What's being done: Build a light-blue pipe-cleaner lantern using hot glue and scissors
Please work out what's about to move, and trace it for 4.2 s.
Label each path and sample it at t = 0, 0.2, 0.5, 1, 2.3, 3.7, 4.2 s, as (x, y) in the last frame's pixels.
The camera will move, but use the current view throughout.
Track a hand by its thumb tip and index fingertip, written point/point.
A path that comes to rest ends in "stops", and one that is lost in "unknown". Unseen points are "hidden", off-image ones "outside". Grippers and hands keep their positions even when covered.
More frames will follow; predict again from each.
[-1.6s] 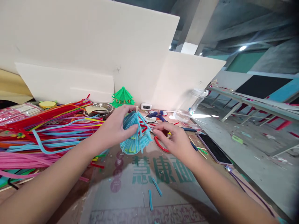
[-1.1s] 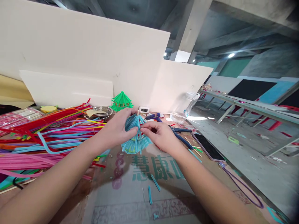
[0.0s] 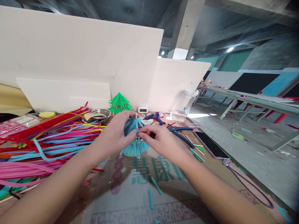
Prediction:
light-blue pipe-cleaner lantern: (135, 138) (135, 137) (134, 137) (133, 137) (127, 135) (130, 134) (133, 136)
left hand: (135, 130)/(137, 117) (135, 130)/(137, 117) (133, 130)/(137, 116) (134, 128)/(136, 116) (130, 122)/(129, 111) (132, 133)/(134, 111) (134, 137)/(140, 115)
right hand: (140, 134)/(139, 139) (140, 134)/(138, 138) (139, 134)/(139, 137) (139, 134)/(138, 136) (130, 140)/(134, 147) (139, 131)/(138, 127) (139, 140)/(138, 139)

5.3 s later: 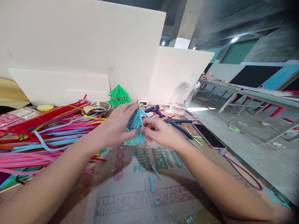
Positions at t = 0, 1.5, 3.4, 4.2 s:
light-blue pipe-cleaner lantern: (135, 127) (132, 125) (134, 127) (123, 126)
red and yellow handled scissors: (159, 127) (159, 127) hidden (166, 134)
left hand: (137, 129)/(141, 107) (135, 119)/(132, 101) (140, 102)/(139, 105) (128, 100)/(129, 103)
right hand: (140, 129)/(140, 132) (155, 111)/(152, 106) unknown

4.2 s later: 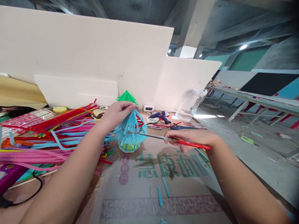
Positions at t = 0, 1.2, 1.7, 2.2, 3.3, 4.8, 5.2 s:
red and yellow handled scissors: (172, 141) (167, 141) (167, 141) (164, 141) (164, 141) (173, 137) (165, 133)
left hand: (137, 106)/(137, 109) (145, 108)/(145, 111) (145, 108)/(145, 110) (147, 108)/(146, 111) (146, 108)/(145, 111) (135, 104)/(137, 106) (139, 117)/(138, 104)
right hand: (176, 147)/(169, 145) (168, 149)/(164, 143) (167, 149)/(163, 143) (165, 149)/(164, 146) (165, 150)/(164, 146) (174, 146)/(169, 136) (168, 139)/(163, 130)

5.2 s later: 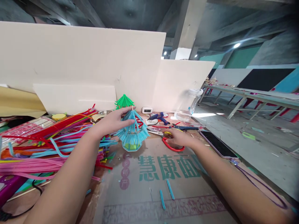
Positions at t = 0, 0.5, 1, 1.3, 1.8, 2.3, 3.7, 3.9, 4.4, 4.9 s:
light-blue pipe-cleaner lantern: (133, 131) (135, 132) (138, 133) (139, 134) (139, 134) (137, 132) (133, 132) (134, 132) (137, 132) (139, 134)
red and yellow handled scissors: (164, 134) (180, 135) stops
left hand: (136, 120)/(136, 107) (137, 123)/(141, 110) (140, 126)/(146, 114) (143, 126)/(147, 114) (142, 125)/(147, 114) (143, 119)/(143, 109) (136, 119)/(134, 110) (137, 121)/(135, 110) (140, 124)/(140, 113) (144, 126)/(145, 115)
right hand: (167, 141)/(162, 131) (156, 129)/(155, 132) (144, 125)/(143, 129) (143, 130)/(142, 133) (143, 129)/(143, 133) (152, 119)/(149, 118) (145, 126)/(146, 128) (146, 125)/(150, 127) (149, 123)/(145, 122) (146, 125)/(145, 124)

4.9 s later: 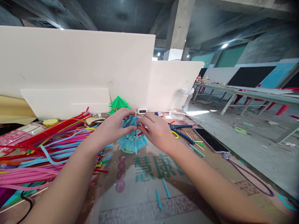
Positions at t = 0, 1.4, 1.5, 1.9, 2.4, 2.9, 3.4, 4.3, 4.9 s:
light-blue pipe-cleaner lantern: (132, 135) (129, 134) (129, 134) (130, 134) (130, 133) (131, 134) (131, 134) (129, 134) (125, 135)
left hand: (137, 127)/(138, 115) (132, 123)/(131, 112) (132, 123)/(132, 112) (133, 124)/(133, 112) (132, 123)/(131, 111) (133, 124)/(133, 112) (134, 125)/(135, 114) (130, 121)/(128, 112) (129, 122)/(129, 112)
right hand: (139, 125)/(138, 125) (139, 127)/(137, 128) (137, 130)/(135, 129) (139, 126)/(139, 129) (143, 119)/(144, 122) (137, 131)/(134, 130) (139, 128)/(138, 131) (146, 119)/(144, 121) (162, 188)/(169, 184)

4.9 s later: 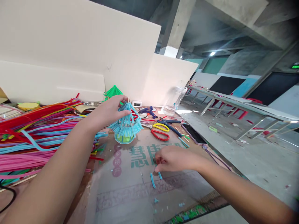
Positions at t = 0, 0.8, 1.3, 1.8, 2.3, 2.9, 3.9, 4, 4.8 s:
short light-blue pipe-cleaner piece: (160, 174) (143, 109) (153, 106) (144, 116) (134, 119) stops
left hand: (130, 112)/(129, 103) (143, 114)/(141, 116) (137, 110)/(130, 120) (142, 111)/(141, 114) (131, 101)/(127, 94) (133, 108)/(129, 104) (133, 114)/(130, 108) (133, 114)/(130, 108) (132, 111)/(129, 105)
right hand: (156, 171)/(162, 168) (143, 116)/(138, 110) (155, 110)/(152, 110) (142, 117)/(143, 121) (136, 125)/(137, 132) (135, 125)/(136, 133) (131, 126)/(135, 131) stops

